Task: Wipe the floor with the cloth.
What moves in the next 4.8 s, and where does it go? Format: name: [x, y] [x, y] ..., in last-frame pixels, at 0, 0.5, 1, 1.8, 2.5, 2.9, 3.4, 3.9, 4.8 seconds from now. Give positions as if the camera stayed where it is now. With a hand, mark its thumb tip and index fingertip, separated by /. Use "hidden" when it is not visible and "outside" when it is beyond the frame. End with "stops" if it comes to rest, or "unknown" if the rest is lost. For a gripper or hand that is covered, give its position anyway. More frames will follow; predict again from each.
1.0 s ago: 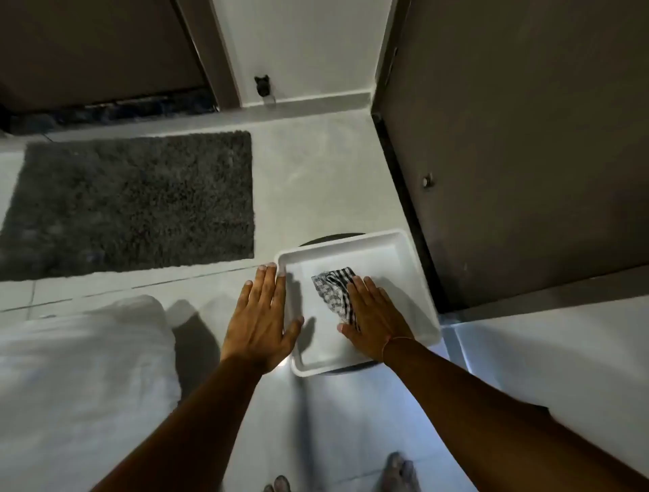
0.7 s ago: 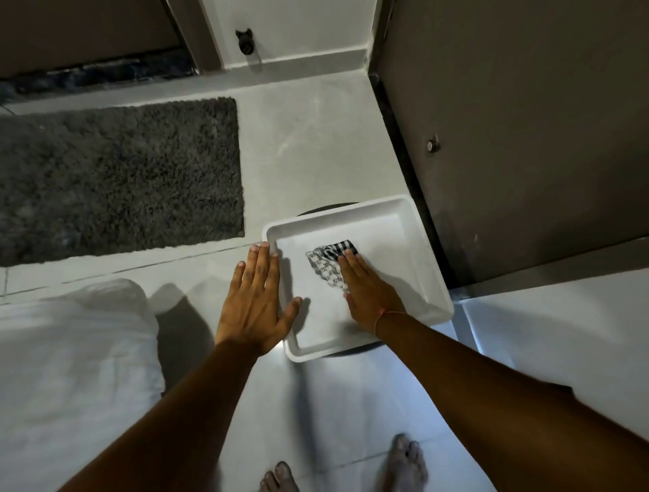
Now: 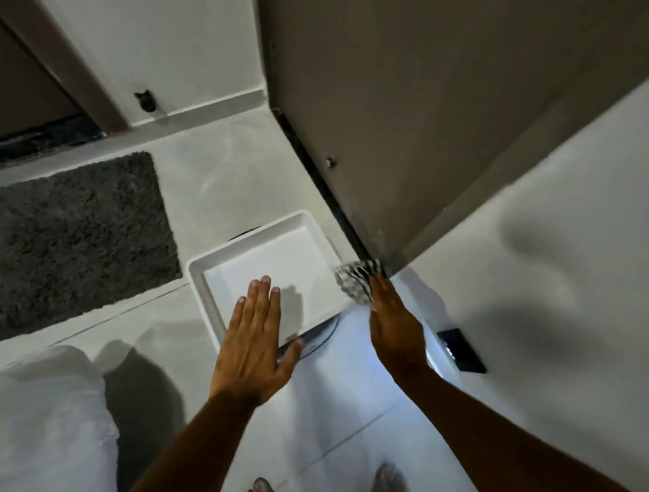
black and white checkered cloth: [358, 280] [416, 376] [413, 373] [401, 352] [396, 343] [388, 330] [379, 315] [426, 390] [407, 361]
left hand: [300, 338]/[276, 289] [366, 409]/[355, 370] [361, 384]/[353, 351] [357, 380]/[348, 347] [357, 379]/[343, 347] [354, 376]/[339, 345] [354, 377]/[340, 345] [357, 384]/[341, 345] [358, 384]/[341, 345]
right hand: [373, 310]/[374, 281] [429, 404]/[424, 383] [404, 401]/[400, 375] [406, 375]/[403, 351] [398, 363]/[398, 341] [391, 353]/[389, 329] [384, 333]/[381, 313] [420, 418]/[424, 394] [414, 387]/[407, 365]

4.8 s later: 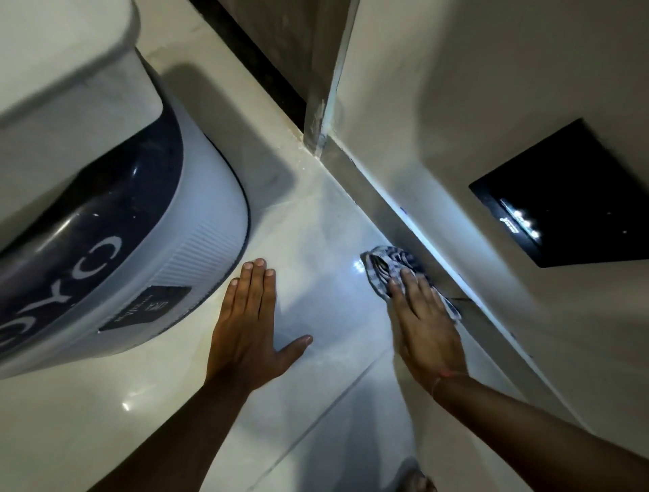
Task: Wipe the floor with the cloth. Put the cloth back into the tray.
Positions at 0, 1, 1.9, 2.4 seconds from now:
black and white checkered cloth: [396, 274] [415, 301] hidden outside
left hand: [310, 335]/[268, 273] [337, 395]/[298, 314] unknown
right hand: [414, 317]/[396, 280] [454, 353]/[424, 318] unknown

